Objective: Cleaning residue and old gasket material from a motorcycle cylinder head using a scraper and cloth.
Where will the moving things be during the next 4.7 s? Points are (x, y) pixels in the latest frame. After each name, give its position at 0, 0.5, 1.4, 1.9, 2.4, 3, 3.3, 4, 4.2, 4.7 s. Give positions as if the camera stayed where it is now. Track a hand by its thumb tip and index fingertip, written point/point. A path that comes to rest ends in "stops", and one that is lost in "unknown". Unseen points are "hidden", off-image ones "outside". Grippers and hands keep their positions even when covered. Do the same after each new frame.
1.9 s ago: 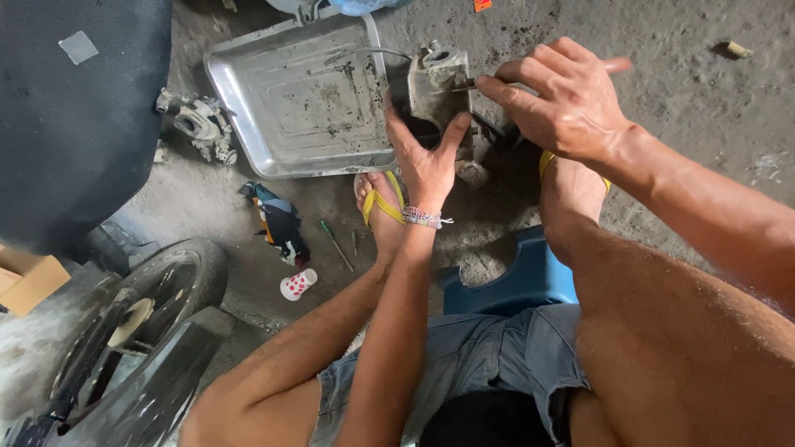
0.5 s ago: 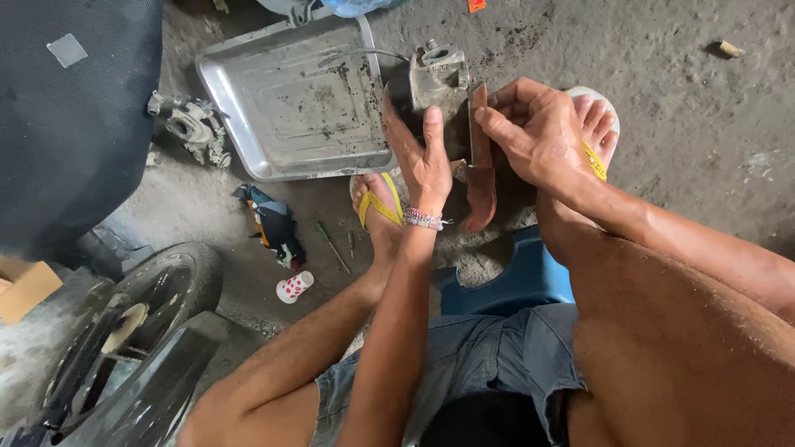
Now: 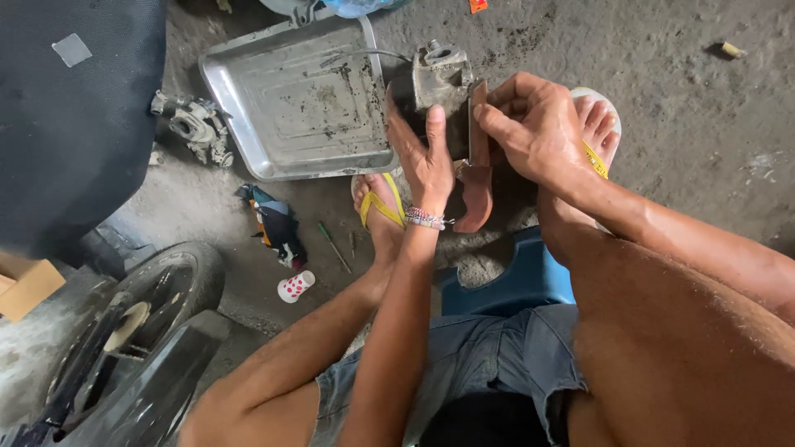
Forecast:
right hand: (480, 107)/(489, 111) (470, 112)/(482, 119) (479, 110)/(489, 117) (462, 125)/(468, 125) (490, 104)/(497, 115) (487, 93)/(498, 109) (476, 98)/(492, 114) (485, 97)/(497, 112) (488, 100)/(496, 109) (482, 96)/(498, 111)

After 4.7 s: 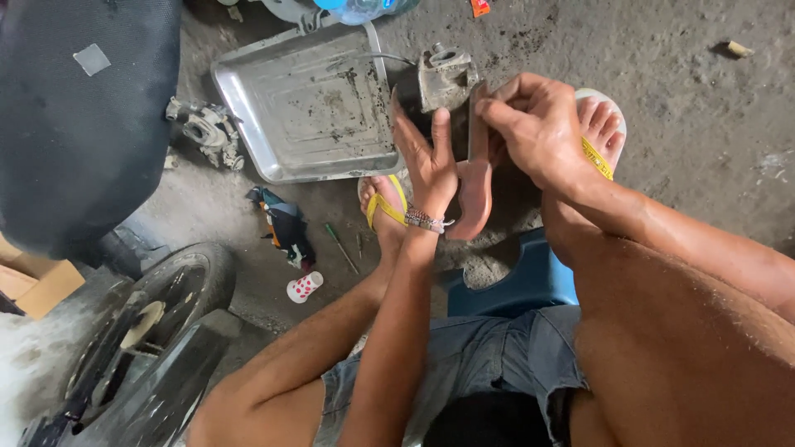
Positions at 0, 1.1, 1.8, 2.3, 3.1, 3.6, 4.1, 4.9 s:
rusty scraper knife with brown handle: (476, 161) (475, 161) (525, 151) (531, 99) (596, 64) (583, 72) (589, 73) (616, 75)
left hand: (438, 115)/(395, 92) (435, 116)/(393, 91) (444, 108)/(397, 86) (448, 117)/(390, 92) (456, 119)/(392, 93) (454, 118)/(391, 93) (453, 124)/(390, 97) (419, 124)/(387, 98)
right hand: (479, 100)/(495, 114) (481, 100)/(496, 115) (529, 99)/(527, 108) (491, 112)/(492, 95) (488, 102)/(473, 94) (477, 102)/(475, 91) (481, 102)/(483, 88) (463, 185)/(474, 165)

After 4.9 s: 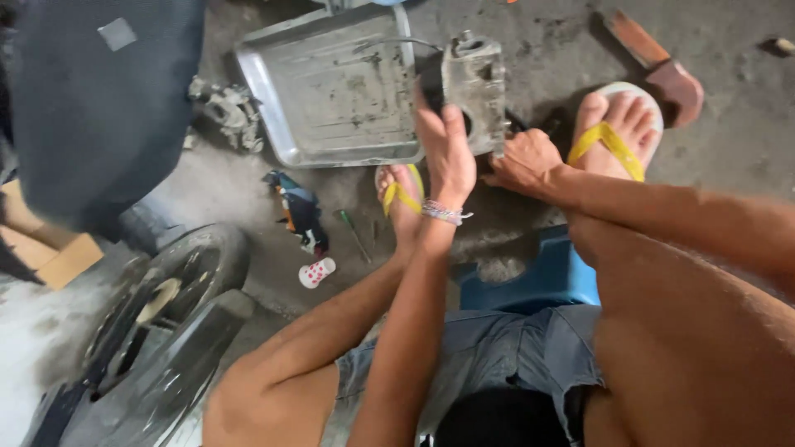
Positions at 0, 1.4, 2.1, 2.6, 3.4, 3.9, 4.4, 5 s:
grey metal cylinder head: (470, 92) (488, 74) (485, 84) (478, 91) (479, 89) (485, 86) (466, 96) (470, 94)
paintbrush with red-tipped handle: (494, 171) (577, 98) (594, 118) (615, 85) (642, 89) (602, 108) (560, 169) (581, 191)
left hand: (450, 111)/(416, 82) (496, 95)/(440, 69) (476, 105)/(431, 76) (466, 111)/(424, 81) (468, 108)/(425, 81) (464, 110)/(428, 77) (427, 117)/(414, 94) (436, 109)/(410, 83)
right hand: (485, 178)/(497, 158) (539, 89)/(527, 66) (530, 131)/(523, 102) (549, 69)/(549, 35) (555, 72)/(541, 47) (539, 102)/(532, 77) (518, 165)/(522, 155) (524, 192)/(511, 182)

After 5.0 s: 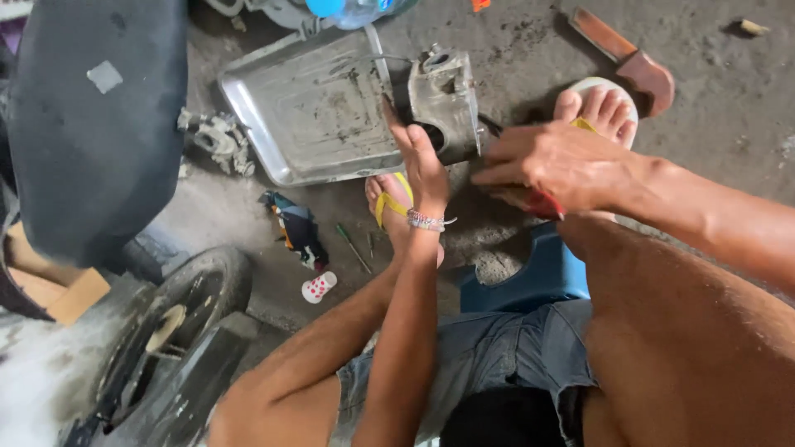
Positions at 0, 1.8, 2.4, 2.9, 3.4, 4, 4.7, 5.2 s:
rusty scraper knife with brown handle: (627, 58) (627, 58) (627, 58) (617, 47) (493, 151) (486, 153) (481, 152) (492, 154)
paintbrush with red-tipped handle: (534, 199) (527, 183) (496, 108) stops
left hand: (409, 122)/(383, 98) (387, 138)/(395, 125) (406, 124)/(392, 118) (428, 119)/(395, 108) (452, 113)/(399, 90) (457, 115)/(397, 91) (465, 117)/(399, 86) (464, 119)/(399, 88)
right hand: (499, 197)/(485, 187) (504, 200)/(486, 185) (600, 63)/(610, 19) (609, 57)/(620, 46) (491, 138)/(499, 89) (485, 141)/(488, 97) (487, 138)/(494, 96) (484, 135)/(487, 91)

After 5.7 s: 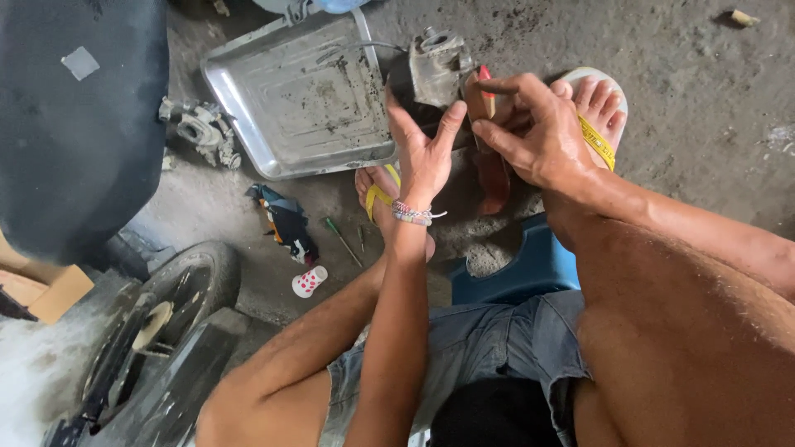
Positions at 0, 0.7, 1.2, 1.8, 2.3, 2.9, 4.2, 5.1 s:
rusty scraper knife with brown handle: (486, 144) (486, 148) (491, 143) (483, 148) (484, 149) (482, 144) (535, 58) (541, 63)
left hand: (459, 109)/(391, 76) (456, 107)/(392, 75) (456, 106)/(392, 75) (455, 105)/(392, 74) (452, 102)/(394, 74) (453, 101)/(394, 72) (442, 105)/(387, 82) (440, 106)/(385, 83)
right hand: (481, 123)/(489, 85) (478, 121)/(487, 83) (481, 115)/(494, 81) (478, 117)/(491, 86) (481, 116)/(493, 85) (479, 107)/(497, 78) (518, 77)/(505, 63) (526, 76)/(501, 68)

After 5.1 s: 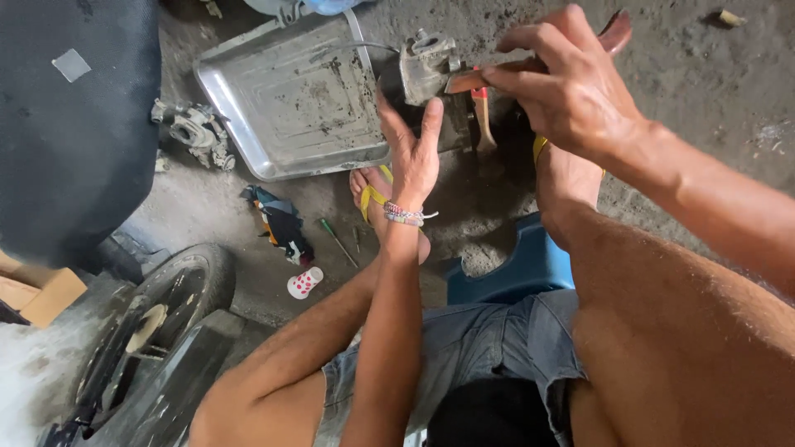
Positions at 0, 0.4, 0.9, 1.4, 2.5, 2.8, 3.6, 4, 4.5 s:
rusty scraper knife with brown handle: (528, 65) (509, 79) (484, 72) (479, 73) (521, 70) (509, 111) (504, 94) (500, 105) (499, 110)
right hand: (516, 78)/(490, 70) (508, 80)/(500, 68) (505, 62)/(483, 62) (495, 67)/(483, 60) (511, 78)/(503, 51) (495, 132)/(490, 95) (507, 104)/(477, 78) (491, 114)/(480, 85) (490, 131)/(500, 88)

